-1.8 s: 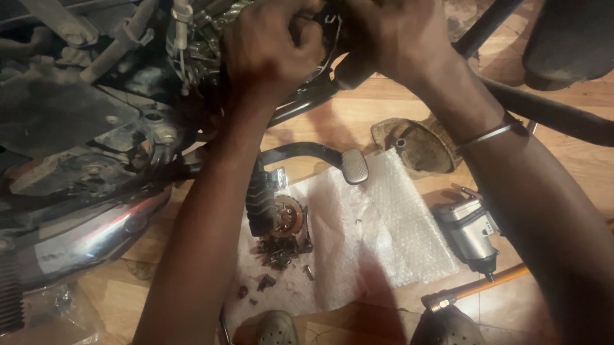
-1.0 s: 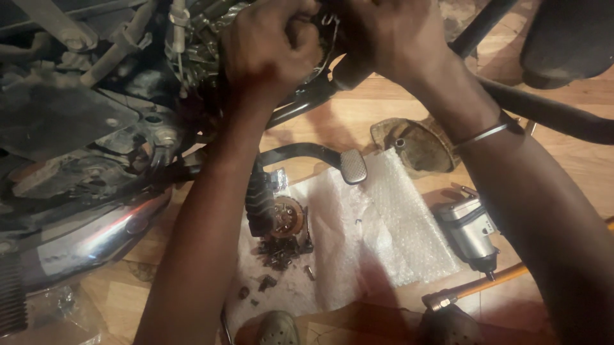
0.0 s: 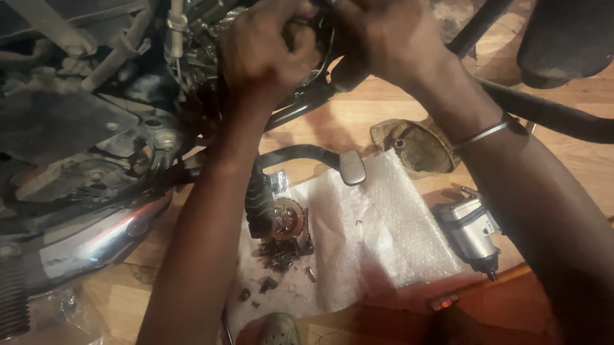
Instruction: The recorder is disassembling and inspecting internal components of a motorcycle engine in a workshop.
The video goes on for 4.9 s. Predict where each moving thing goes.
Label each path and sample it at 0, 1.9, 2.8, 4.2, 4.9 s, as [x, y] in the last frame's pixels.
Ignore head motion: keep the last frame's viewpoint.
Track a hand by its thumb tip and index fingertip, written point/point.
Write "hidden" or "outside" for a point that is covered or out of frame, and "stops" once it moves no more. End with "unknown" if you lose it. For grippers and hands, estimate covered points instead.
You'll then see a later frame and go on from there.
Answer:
left hand: [300, 29]/[307, 4] [301, 28]/[303, 7] [299, 32]/[305, 11] [329, 23]/[309, 7] [313, 104]/[305, 96]

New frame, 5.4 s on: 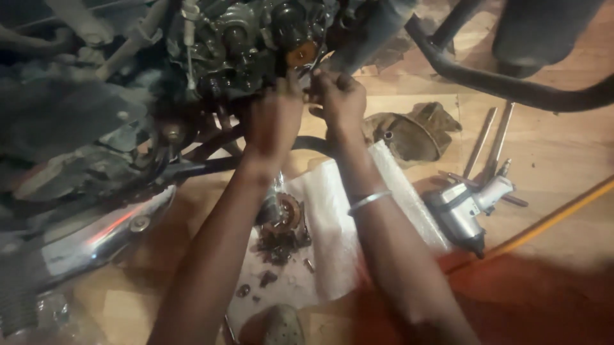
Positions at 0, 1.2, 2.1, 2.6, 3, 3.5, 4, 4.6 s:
left hand: [307, 97]/[291, 73] [297, 80]/[300, 94] stops
right hand: [319, 71]/[316, 78] [324, 68]/[326, 71] [323, 69]/[328, 67] [325, 70]/[331, 69] [321, 68]/[326, 66] [325, 74]/[330, 73] [326, 72]/[332, 69] [328, 66]/[332, 65]

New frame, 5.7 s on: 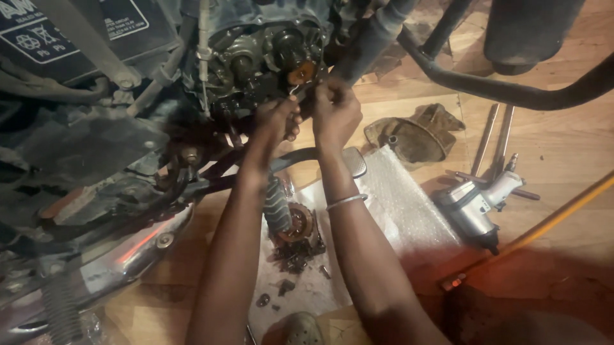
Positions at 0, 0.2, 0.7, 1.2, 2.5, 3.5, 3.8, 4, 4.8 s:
right hand: [323, 85]/[327, 81] [321, 79]/[326, 78] [314, 82]/[320, 78] [319, 83]/[319, 85] [318, 84]/[321, 85] [318, 77]/[307, 89] [320, 72]/[310, 88] [320, 76]/[309, 88] [321, 71]/[320, 79]

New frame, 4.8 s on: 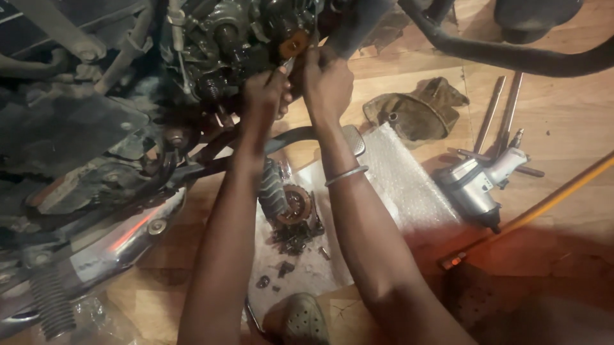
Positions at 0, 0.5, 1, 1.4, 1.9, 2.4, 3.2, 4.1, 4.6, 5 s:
right hand: [313, 43]/[313, 53] [312, 42]/[311, 60] [310, 50]/[313, 64] [308, 50]/[306, 59] [307, 45]/[305, 56] [309, 44]/[307, 59] [306, 53]/[314, 49] [311, 55]/[315, 46] [308, 54]/[314, 45] [307, 52]/[313, 41]

